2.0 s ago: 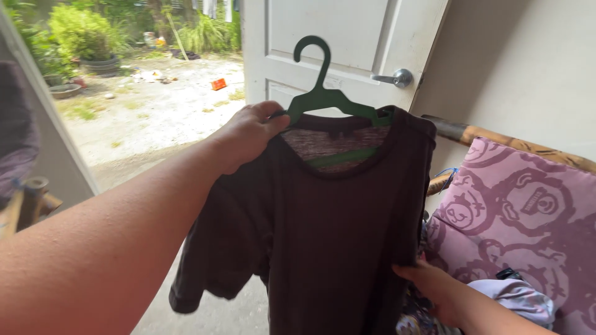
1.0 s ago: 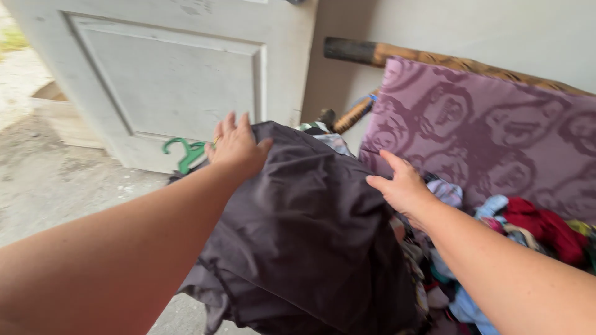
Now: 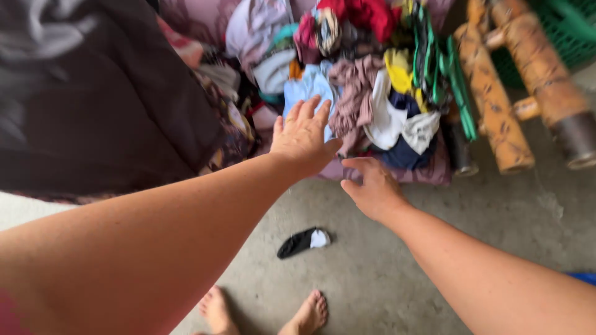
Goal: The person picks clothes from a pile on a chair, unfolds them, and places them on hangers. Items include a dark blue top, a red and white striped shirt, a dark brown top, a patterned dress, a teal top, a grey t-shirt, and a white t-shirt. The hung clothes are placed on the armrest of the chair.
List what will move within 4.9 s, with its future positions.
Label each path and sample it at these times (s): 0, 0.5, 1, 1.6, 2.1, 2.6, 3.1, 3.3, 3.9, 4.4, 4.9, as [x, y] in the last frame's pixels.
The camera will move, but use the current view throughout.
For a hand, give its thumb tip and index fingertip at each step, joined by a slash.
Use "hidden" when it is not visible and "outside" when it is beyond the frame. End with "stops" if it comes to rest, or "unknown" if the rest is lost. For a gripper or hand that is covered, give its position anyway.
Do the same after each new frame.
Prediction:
black and white sock: [304, 242] [304, 242] [304, 242] [304, 242] [331, 206] [332, 198] [357, 178] [374, 142] outside outside outside
left hand: [339, 143]/[326, 99] [348, 196]/[343, 176] [340, 198]/[335, 183] [335, 204]/[330, 190] [328, 204]/[324, 191] [330, 207]/[330, 193] [360, 192]/[359, 171] [377, 153]/[376, 125] outside outside outside
right hand: [345, 183]/[348, 163] [346, 213]/[344, 202] [338, 217]/[337, 206] [335, 235]/[333, 228] [326, 231]/[331, 218] [325, 214]/[328, 216] [362, 204]/[359, 186] [374, 170]/[376, 143] outside outside [305, 34]/[302, 30]

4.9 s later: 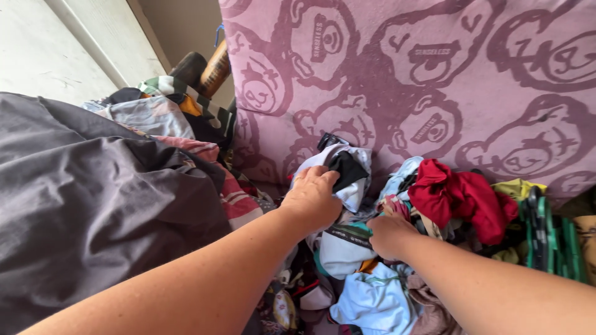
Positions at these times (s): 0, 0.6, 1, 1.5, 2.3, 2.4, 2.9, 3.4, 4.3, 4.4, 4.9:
teal v-neck top: [359, 226] [409, 284] outside outside outside outside outside outside outside outside outside
light grey t-shirt with dark collar: [346, 249] [469, 235] [544, 278] outside outside outside outside outside outside outside hidden
left hand: [336, 202]/[335, 176] [467, 219]/[443, 182] [547, 204]/[515, 181] outside unknown
right hand: [373, 238]/[370, 226] [547, 136]/[529, 152] outside unknown

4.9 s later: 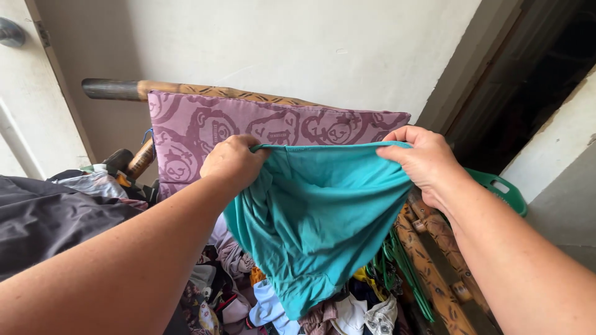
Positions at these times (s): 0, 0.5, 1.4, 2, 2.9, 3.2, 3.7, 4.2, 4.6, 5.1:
teal v-neck top: [312, 214] [313, 231] [292, 216] [309, 242] [343, 234] [344, 233] [349, 231] [360, 222] [350, 218] [317, 213]
green notched plastic hanger: hidden hidden hidden hidden [409, 265] [409, 265] [395, 251] [380, 172] [344, 161] [314, 126]
left hand: [266, 149]/[258, 144] [291, 161]/[300, 163] [221, 177]/[233, 168] [244, 160]/[247, 162] [345, 190]/[351, 194] [350, 195]/[351, 196] [344, 195]/[345, 195] [314, 194]/[319, 193] [315, 176]/[308, 172] [290, 144]/[283, 138]
right hand: [379, 148]/[381, 145] [377, 131]/[369, 135] [428, 150]/[415, 139] [432, 182]/[423, 173] [397, 242]/[392, 237] [395, 251]/[384, 243] [377, 229]/[372, 224] [378, 143]/[376, 143] [352, 126]/[350, 130] [306, 213]/[302, 199]

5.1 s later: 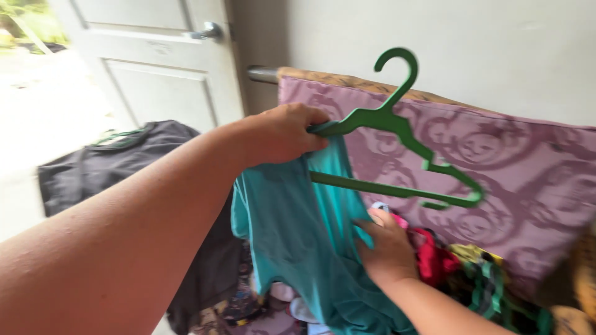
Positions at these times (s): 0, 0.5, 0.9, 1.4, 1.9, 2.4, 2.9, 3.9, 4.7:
teal v-neck top: [307, 242] [255, 250] [195, 231] [144, 193] [142, 199] [148, 169] stops
green notched plastic hanger: [384, 130] [245, 138] [194, 105] [122, 72] [105, 106] [119, 143] stops
light grey t-shirt with dark collar: hidden [325, 276] [325, 276] [325, 276] [325, 276] [325, 276] [325, 276] [311, 214] [235, 153]
left hand: [324, 145]/[327, 137] [194, 157]/[201, 142] [158, 140]/[163, 130] [93, 101]/[97, 85] [73, 121]/[80, 112] [167, 136]/[165, 117] [308, 192]/[319, 171] [316, 180]/[326, 188] [271, 149]/[290, 135]
right hand: [358, 239]/[358, 220] [369, 183]/[343, 174] [238, 100]/[225, 89] [155, 113]/[167, 88] [140, 133]/[148, 121] [186, 161]/[198, 149] [360, 247]/[365, 246] [339, 173]/[331, 168] [289, 100]/[275, 108]

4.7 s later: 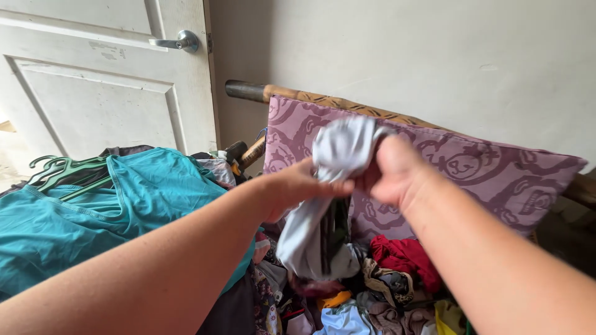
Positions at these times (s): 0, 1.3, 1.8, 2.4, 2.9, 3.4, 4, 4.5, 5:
light grey t-shirt with dark collar: [326, 195] [337, 213] [307, 254] [346, 254] [343, 261] [348, 271] [455, 304] [452, 262] [464, 263]
left hand: [352, 186]/[341, 164] [341, 232]/[328, 201] [349, 114]/[352, 120] [303, 140]/[301, 130] [293, 126]/[294, 126] [328, 146]/[340, 144] [492, 176]/[481, 172] [401, 148]/[394, 146] [402, 160]/[393, 168]
right hand: [355, 132]/[335, 138] [416, 133]/[373, 139] [325, 193]/[334, 195] [414, 176]/[413, 144] [437, 208]/[428, 180] [465, 215]/[450, 205] [494, 194]/[479, 182] [509, 222]/[505, 222] [530, 198]/[511, 207]

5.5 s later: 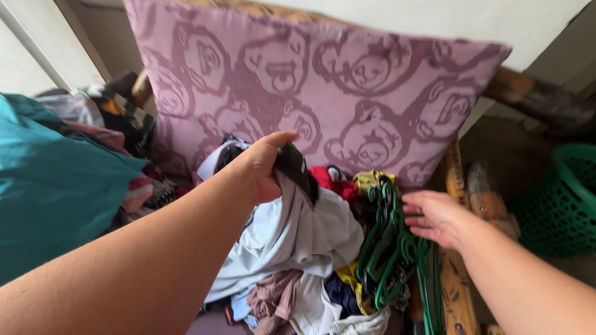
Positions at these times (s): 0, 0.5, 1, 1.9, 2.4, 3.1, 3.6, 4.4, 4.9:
light grey t-shirt with dark collar: [289, 233] [311, 228] [315, 228] [271, 233] [266, 233] [194, 216] [102, 236] outside outside
green hanger with rounded neck: [424, 270] [424, 270] [430, 257] [363, 124] [322, 121] [163, 21] outside outside outside
left hand: [292, 131]/[300, 147] [311, 153]/[321, 162] [321, 151]/[329, 159] [236, 127]/[238, 131] [271, 125]/[270, 120] [113, 32]/[111, 11] outside outside outside
right hand: [406, 199]/[404, 200] [411, 245]/[416, 238] [408, 227]/[410, 217] [377, 83]/[374, 85] [335, 68]/[335, 78] [228, 195]/[239, 157] [213, 127]/[207, 120] [53, 164]/[102, 122] [35, 174]/[71, 145]

